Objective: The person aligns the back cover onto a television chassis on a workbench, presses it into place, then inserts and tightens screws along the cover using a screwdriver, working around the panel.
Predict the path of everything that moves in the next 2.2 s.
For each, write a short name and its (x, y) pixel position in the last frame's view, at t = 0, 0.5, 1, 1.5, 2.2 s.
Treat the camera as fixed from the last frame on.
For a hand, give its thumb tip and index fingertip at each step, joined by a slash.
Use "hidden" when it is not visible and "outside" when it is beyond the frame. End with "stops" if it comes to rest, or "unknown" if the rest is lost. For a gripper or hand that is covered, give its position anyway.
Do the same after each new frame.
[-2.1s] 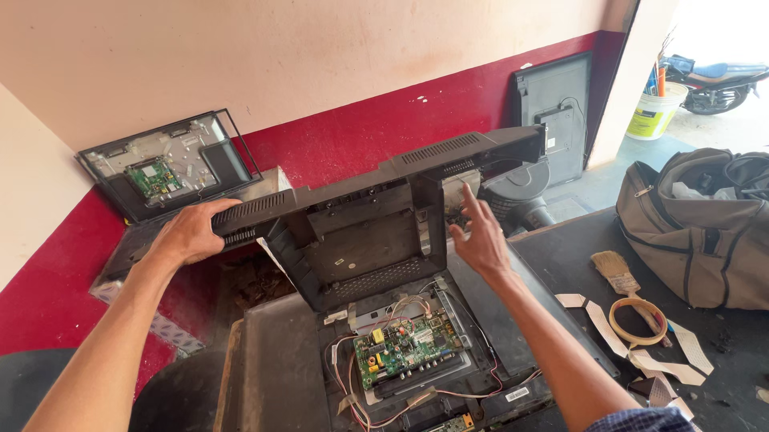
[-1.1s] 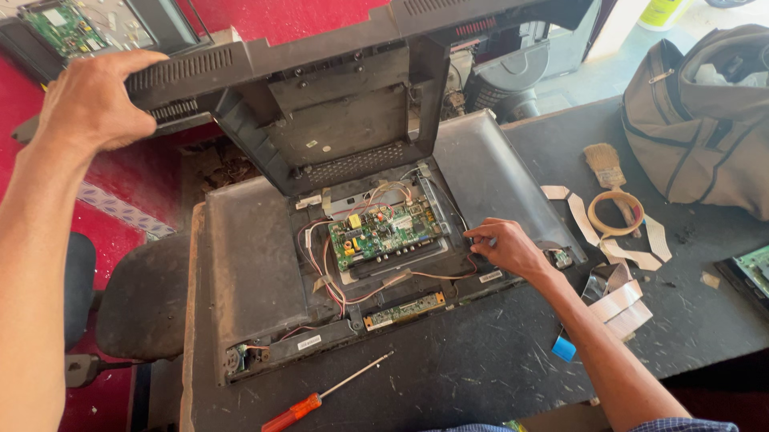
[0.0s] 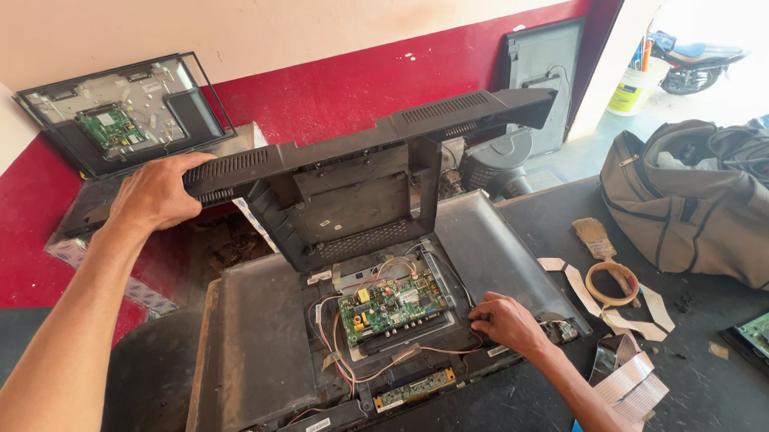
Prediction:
right hand: (460, 322)/(460, 310) (475, 312)/(463, 300) (524, 296)/(511, 288) (504, 309)/(498, 297) (511, 311)/(501, 298)

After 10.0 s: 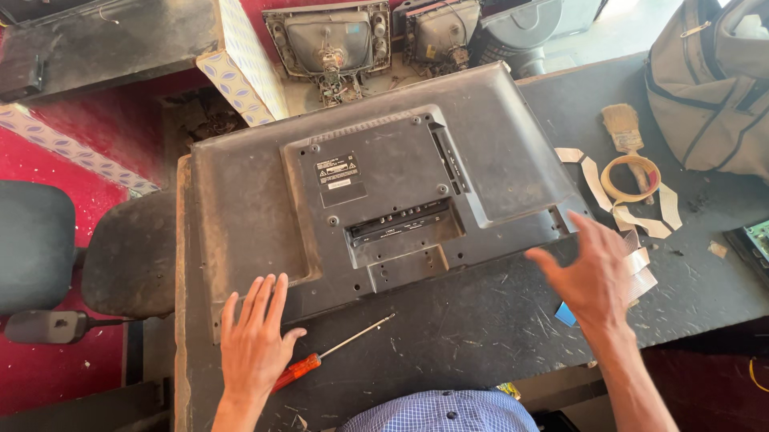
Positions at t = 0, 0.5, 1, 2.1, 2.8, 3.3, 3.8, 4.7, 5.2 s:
black plastic TV back cover: (394, 216) (394, 214) (393, 215) (390, 221) (390, 221) (395, 212) (419, 251) (397, 219) (389, 210)
left hand: (303, 332)/(280, 276) (318, 323)/(307, 263) (334, 317)/(306, 264) (422, 135)/(400, 110) (405, 148)/(381, 121) (360, 224)/(308, 179) (304, 336)/(306, 323) (354, 319)/(310, 262) (401, 262)/(370, 203)
right hand: (531, 255)/(570, 215) (492, 273)/(484, 199) (490, 240)/(492, 226) (506, 206)/(525, 175) (411, 172)/(419, 127) (412, 190)/(418, 128) (524, 270)/(507, 255) (485, 271)/(487, 207) (428, 238)/(450, 180)

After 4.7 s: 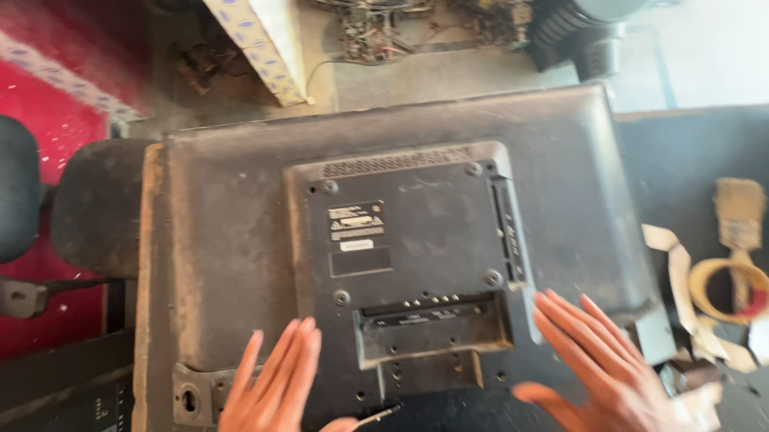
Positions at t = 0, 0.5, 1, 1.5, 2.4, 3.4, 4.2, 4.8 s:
black plastic TV back cover: (423, 294) (415, 280) (411, 281) (415, 282) (409, 271) (419, 281) (412, 283) (411, 282)
left hand: (351, 417)/(305, 335) (419, 351)/(392, 273) (470, 312)/(510, 270) (465, 329)/(506, 281) (467, 305)/(509, 266) (371, 309)/(333, 263) (519, 385)/(502, 299) (491, 392)/(498, 298)
right hand: (523, 393)/(546, 313) (456, 320)/(501, 252) (473, 338)/(518, 302) (522, 373)/(561, 326) (526, 295)/(570, 247) (558, 292)/(621, 255) (544, 324)/(541, 297) (529, 347)/(541, 315)

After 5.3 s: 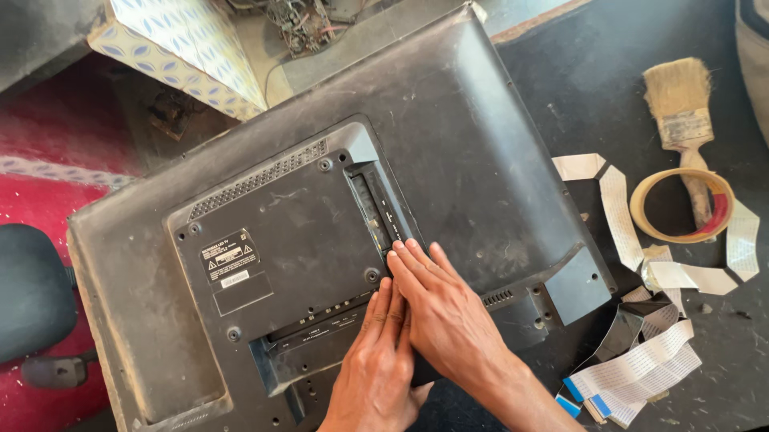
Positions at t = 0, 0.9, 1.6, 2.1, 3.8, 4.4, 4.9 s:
black plastic TV back cover: (310, 294) (304, 301) (308, 298) (306, 294) (333, 280) (300, 314) (296, 318)
left hand: (417, 387)/(408, 296) (311, 323)/(414, 222) (323, 313)/(416, 222) (330, 288)/(415, 209) (241, 353)/(190, 313) (252, 429)/(194, 408) (233, 418)/(183, 399)
right hand: (410, 299)/(394, 253) (350, 319)/(417, 231) (356, 308)/(422, 229) (379, 294)/(426, 228) (511, 242)/(563, 209) (358, 355)/(361, 314) (298, 409)/(255, 359)

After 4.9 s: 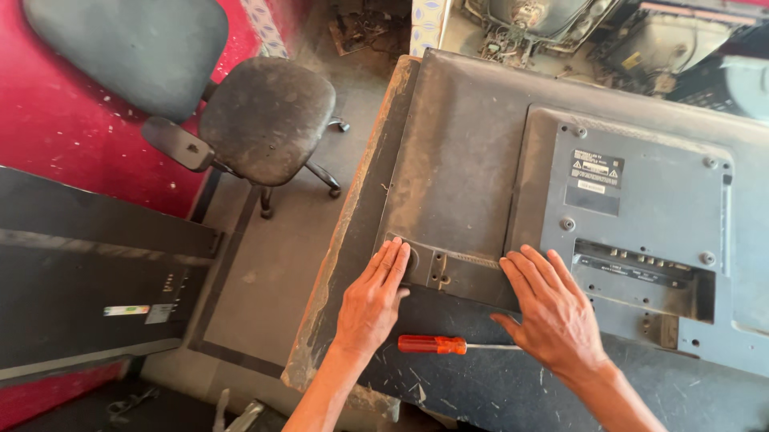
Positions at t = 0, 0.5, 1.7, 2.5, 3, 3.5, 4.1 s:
black plastic TV back cover: (631, 246) (634, 241) (618, 229) (619, 228) (629, 239) (637, 246) (629, 245)
left hand: (405, 291)/(405, 244) (467, 318)/(460, 238) (600, 296)/(520, 230) (576, 272)/(531, 227) (443, 245)/(393, 219) (499, 253)/(464, 209) (552, 288)/(543, 222)
right hand: (495, 320)/(504, 256) (622, 314)/(525, 230) (589, 265)/(521, 219) (583, 257)/(517, 210) (507, 252)/(527, 203) (680, 297)/(727, 270) (716, 292)/outside

